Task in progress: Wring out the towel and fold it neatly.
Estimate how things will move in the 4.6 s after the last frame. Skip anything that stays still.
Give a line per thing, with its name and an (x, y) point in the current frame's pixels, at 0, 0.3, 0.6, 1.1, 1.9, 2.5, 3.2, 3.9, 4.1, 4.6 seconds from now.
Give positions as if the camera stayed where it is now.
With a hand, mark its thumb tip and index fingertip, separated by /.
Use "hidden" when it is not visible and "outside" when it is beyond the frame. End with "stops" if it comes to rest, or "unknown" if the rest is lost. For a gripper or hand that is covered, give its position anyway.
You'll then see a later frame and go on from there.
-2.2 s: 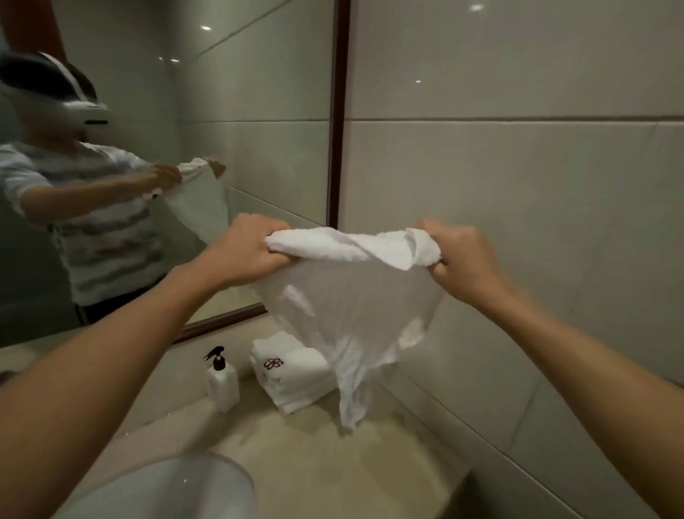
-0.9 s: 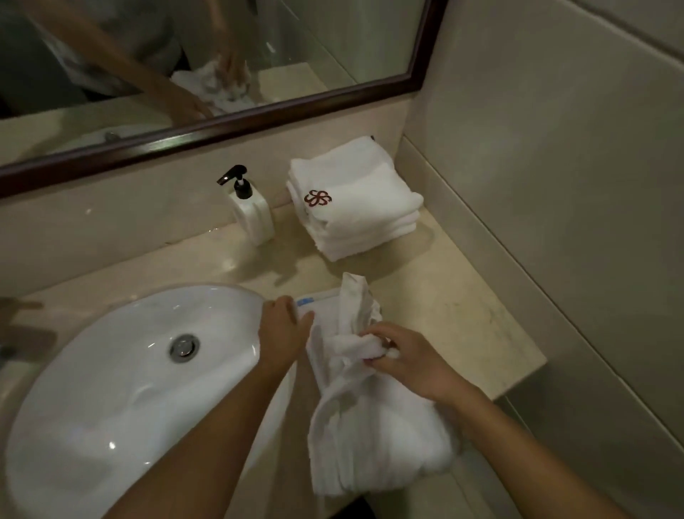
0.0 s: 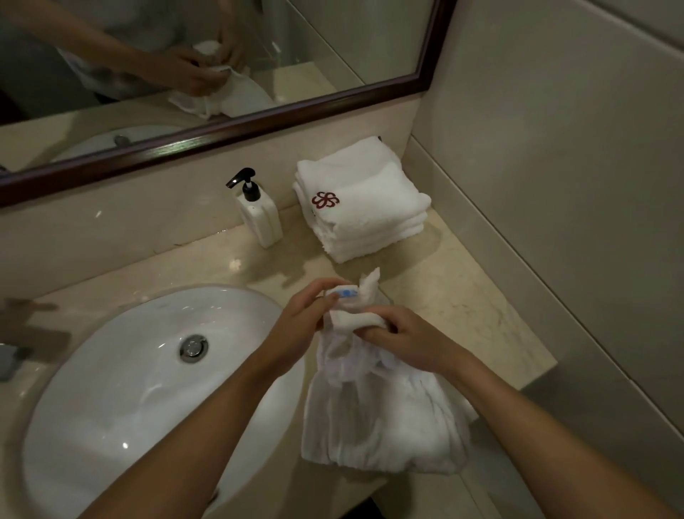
white towel with red flower logo: (376, 401) (376, 405) (373, 408) (378, 396) (377, 394) (374, 399) (377, 394) (375, 388) (378, 380) (390, 374)
left hand: (335, 292)/(351, 288) (358, 318)/(355, 293) (347, 313)/(348, 290) (304, 277)/(318, 281) (337, 279)/(336, 295) (372, 308)/(364, 295) (383, 299)/(371, 300) (346, 287)/(357, 290) (358, 282)/(361, 284) (372, 283)/(372, 285)
right hand: (355, 325)/(341, 320) (355, 326)/(342, 320) (361, 318)/(353, 313) (393, 368)/(401, 311) (371, 323)/(374, 326) (383, 324)/(383, 325) (370, 338)/(366, 339) (375, 303)/(374, 296) (404, 302)/(413, 290) (431, 301)/(436, 304)

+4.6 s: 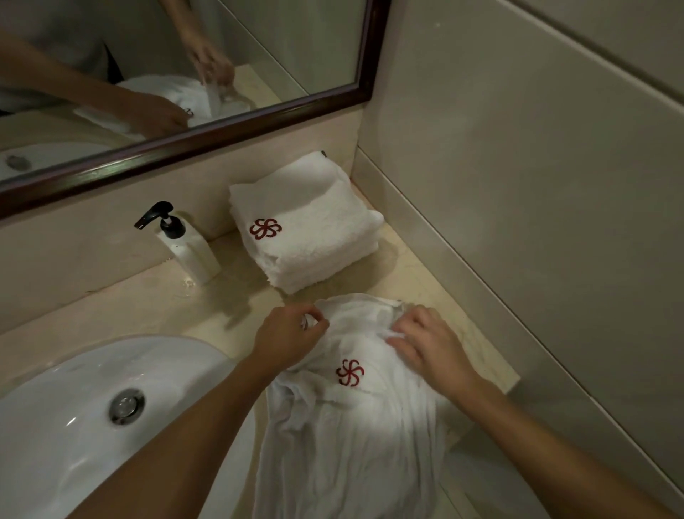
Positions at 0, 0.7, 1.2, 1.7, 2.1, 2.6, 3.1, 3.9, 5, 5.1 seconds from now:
white towel with red flower logo: (351, 423) (347, 418) (357, 330) (353, 347) (398, 408) outside (413, 430) (382, 333) (362, 464) (360, 436)
left hand: (325, 317)/(325, 320) (234, 312)/(240, 315) (149, 266)/(185, 263) (152, 210)/(156, 197) (60, 99)/(119, 160) (438, 338)/(447, 49) (317, 302)/(296, 297) (276, 268)/(294, 287) (306, 451)/(315, 466) (300, 394)/(304, 408)
right hand: (390, 335)/(395, 334) (402, 305)/(404, 292) (493, 256)/(513, 260) (571, 226)/(551, 249) (546, 341)/(514, 365) (385, 342)/(339, 303) (388, 293)/(369, 276) (494, 267)/(433, 213) (415, 426)/(406, 423) (404, 384)/(398, 378)

